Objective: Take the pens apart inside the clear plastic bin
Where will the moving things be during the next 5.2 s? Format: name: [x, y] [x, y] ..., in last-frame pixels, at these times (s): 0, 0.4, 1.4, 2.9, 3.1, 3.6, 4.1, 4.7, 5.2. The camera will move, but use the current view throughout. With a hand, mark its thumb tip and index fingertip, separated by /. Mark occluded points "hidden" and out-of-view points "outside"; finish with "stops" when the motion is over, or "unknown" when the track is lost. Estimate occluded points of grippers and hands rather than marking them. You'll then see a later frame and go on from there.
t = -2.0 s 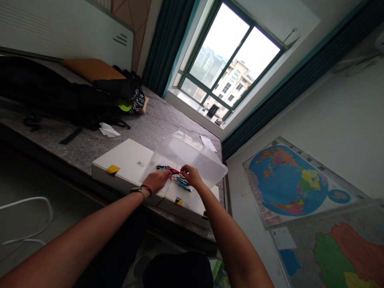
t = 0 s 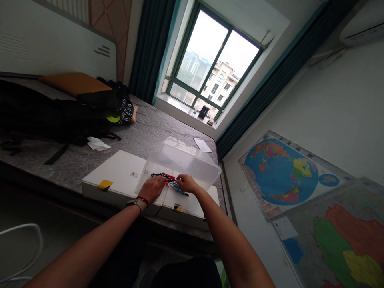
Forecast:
left hand: [165, 183]/[165, 182] [166, 184]/[167, 178] [167, 185]/[168, 183] [169, 190]/[171, 181] [169, 190]/[172, 182] stops
right hand: [176, 181]/[175, 183] [176, 183]/[174, 185] [174, 186]/[172, 185] [182, 187]/[179, 185] [182, 190]/[180, 187] [186, 192]/[183, 189] [189, 174]/[186, 173] [188, 191]/[186, 187] [184, 190]/[184, 188]

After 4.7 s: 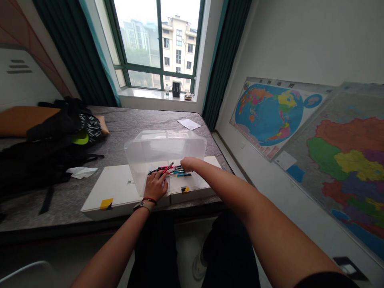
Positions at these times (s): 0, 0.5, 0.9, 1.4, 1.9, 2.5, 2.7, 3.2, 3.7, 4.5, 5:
right hand: [187, 172]/[184, 169] [184, 173]/[183, 171] [183, 169]/[181, 167] [181, 173]/[180, 171] [178, 172]/[177, 171] [177, 173]/[177, 172] [175, 167]/[176, 168] [180, 168]/[180, 166] [182, 166]/[182, 167] [180, 169]/[179, 168] [179, 169]/[178, 173]

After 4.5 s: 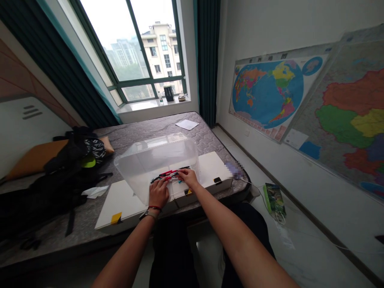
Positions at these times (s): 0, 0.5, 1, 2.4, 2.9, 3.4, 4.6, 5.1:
right hand: [178, 172]/[178, 172] [178, 172]/[178, 177] [176, 171]/[178, 182] [177, 172]/[178, 181] stops

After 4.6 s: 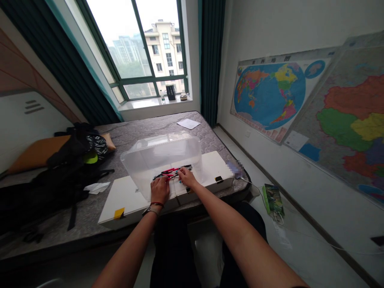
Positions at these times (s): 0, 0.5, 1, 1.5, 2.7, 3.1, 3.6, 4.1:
red pen with black grip: [169, 177] [169, 177] [168, 176] [168, 175] [133, 194] [133, 197] stops
left hand: [168, 181]/[169, 178] [168, 181]/[169, 178] [168, 180]/[169, 177] [170, 181]/[173, 177] [135, 194]/[133, 194] [157, 190]/[157, 185] [169, 180]/[172, 178] [167, 180]/[168, 179]
right hand: [179, 172]/[179, 175] [180, 173]/[180, 176] [182, 169]/[182, 175] [184, 166]/[183, 175] [181, 168]/[181, 175] stops

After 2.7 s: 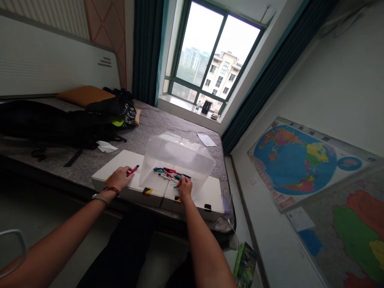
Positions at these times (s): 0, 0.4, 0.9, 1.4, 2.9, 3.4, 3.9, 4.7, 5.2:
left hand: [133, 173]/[131, 171] [154, 181]/[157, 177] [167, 179]/[170, 179] [165, 178]/[167, 177] [138, 164]/[139, 160] [165, 180]/[170, 174] [168, 177]/[172, 173] [167, 185]/[170, 184] [166, 184]/[170, 181]
right hand: [183, 175]/[179, 181] [183, 176]/[180, 181] [182, 177]/[180, 179] [182, 176]/[179, 182] [181, 176]/[178, 182] [181, 176]/[178, 182] [181, 177]/[178, 181] [180, 177]/[178, 182] [178, 169]/[176, 170]

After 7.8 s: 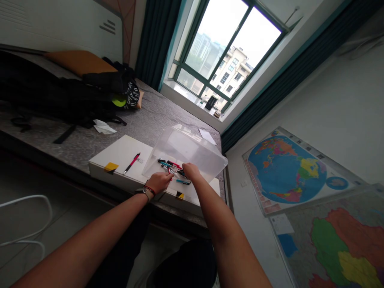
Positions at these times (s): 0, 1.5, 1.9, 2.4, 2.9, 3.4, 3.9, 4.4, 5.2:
right hand: [185, 169]/[184, 170] [187, 161]/[186, 162] [189, 172]/[192, 169] [192, 170]/[190, 170] [185, 177]/[181, 175] [183, 177]/[181, 176] [180, 179]/[180, 178] [182, 178]/[181, 176] [177, 173]/[176, 173]

